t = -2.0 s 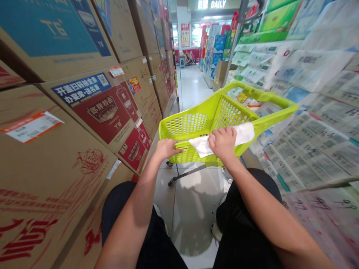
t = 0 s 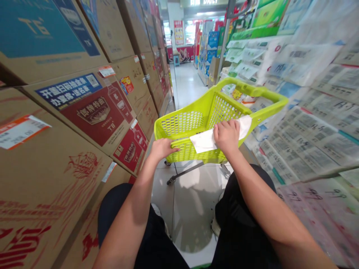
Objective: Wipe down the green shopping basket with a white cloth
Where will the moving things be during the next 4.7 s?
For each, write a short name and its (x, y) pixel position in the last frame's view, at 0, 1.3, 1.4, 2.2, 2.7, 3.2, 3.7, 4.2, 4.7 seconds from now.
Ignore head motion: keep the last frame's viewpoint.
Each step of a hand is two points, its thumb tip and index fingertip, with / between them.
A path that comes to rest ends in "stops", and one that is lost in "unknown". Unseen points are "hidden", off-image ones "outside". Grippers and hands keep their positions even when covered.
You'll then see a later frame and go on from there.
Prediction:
white cloth: (221, 136) (206, 141) (209, 141) (215, 138) (206, 141) (214, 137) (229, 132) (217, 136) (208, 140)
right hand: (214, 127)/(215, 130) (188, 141)/(192, 142) (194, 138)/(197, 141) (200, 133)/(202, 138) (190, 140)/(191, 142) (199, 135)/(199, 137) (213, 129)/(213, 131) (203, 132)/(205, 136) (189, 141)/(194, 142)

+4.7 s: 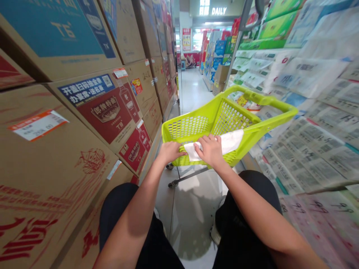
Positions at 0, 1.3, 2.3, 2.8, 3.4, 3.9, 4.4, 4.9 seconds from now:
white cloth: (214, 145) (215, 143) (213, 142) (217, 140) (207, 146) (226, 138) (206, 146) (212, 143)
right hand: (195, 145)/(200, 145) (197, 144)/(201, 142) (197, 143)/(201, 141) (202, 141)/(207, 139) (189, 147)/(192, 145) (208, 140)/(213, 137) (187, 147)/(191, 145) (199, 146)/(198, 140)

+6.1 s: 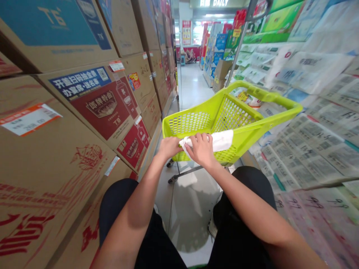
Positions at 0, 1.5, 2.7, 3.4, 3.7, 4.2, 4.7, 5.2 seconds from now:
white cloth: (207, 143) (209, 142) (211, 141) (208, 143) (220, 139) (216, 139) (212, 142) (227, 139)
right hand: (187, 145)/(192, 141) (193, 143)/(195, 140) (195, 143)/(197, 138) (194, 142)/(196, 139) (201, 140)/(207, 137) (198, 140)/(206, 138) (194, 141)/(201, 142) (207, 139)/(215, 138)

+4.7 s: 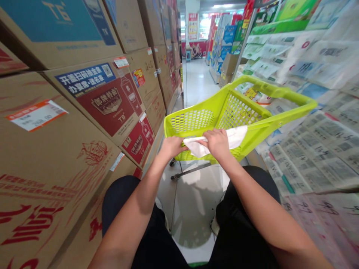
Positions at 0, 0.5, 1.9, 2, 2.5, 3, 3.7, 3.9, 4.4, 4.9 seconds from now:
lime green shopping cart: (223, 121) (222, 120) (221, 122) (220, 121) (215, 122) (213, 122) (211, 120) (210, 119) stops
white cloth: (217, 140) (233, 137) (238, 136) (241, 134) (233, 135) (222, 144) (220, 146) (217, 146) (210, 146) (213, 149)
left hand: (188, 148)/(183, 144) (188, 147)/(181, 144) (195, 151)/(188, 148) (199, 153)/(193, 147) (191, 158)/(191, 144) (187, 153)/(181, 145) (199, 153)/(193, 149) (195, 151)/(190, 147) (183, 149)/(179, 147) (184, 150)/(183, 146)
right hand: (198, 139)/(206, 140) (212, 137)/(220, 136) (219, 131)/(221, 135) (222, 130)/(222, 133) (222, 135)/(219, 133) (208, 155)/(208, 144) (203, 151)/(207, 150) (205, 152)/(208, 150) (202, 154)/(204, 152) (203, 156)/(208, 157)

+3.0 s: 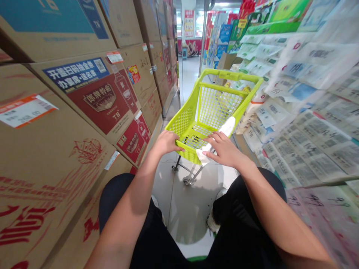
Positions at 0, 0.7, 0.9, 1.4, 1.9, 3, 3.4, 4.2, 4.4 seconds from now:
white cloth: (217, 141) (216, 144) (213, 143) (206, 144) (208, 146) (217, 144) (219, 145) (215, 148) (210, 147)
left hand: (184, 150)/(177, 143) (195, 150)/(189, 147) (192, 149)/(186, 145) (179, 147)/(176, 144) (180, 148)/(179, 144) (197, 149)/(197, 142) (196, 151)/(202, 137) (196, 143)/(195, 145) (191, 136)/(192, 138)
right hand: (204, 152)/(204, 141) (199, 149)/(203, 148) (201, 149)/(204, 148) (198, 151)/(200, 150) (199, 153)/(204, 154) (202, 148)/(207, 147) (204, 149)/(208, 147) (213, 138)/(213, 137) (207, 151)/(211, 149)

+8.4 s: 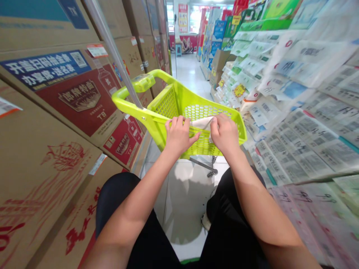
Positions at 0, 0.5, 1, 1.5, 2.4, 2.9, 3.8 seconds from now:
white cloth: (205, 123) (198, 136) (197, 128) (198, 135) (215, 143) (199, 139) (205, 138)
left hand: (198, 133)/(191, 123) (188, 124)/(191, 123) (176, 117)/(182, 117) (170, 119)/(177, 114) (172, 128)/(170, 122) (172, 127)/(173, 122) (170, 126)/(167, 121)
right hand: (213, 119)/(208, 125) (203, 132)/(204, 125) (216, 134)/(213, 135) (194, 135)/(196, 129) (208, 136)/(215, 138) (190, 130)/(196, 132) (195, 131)/(202, 132)

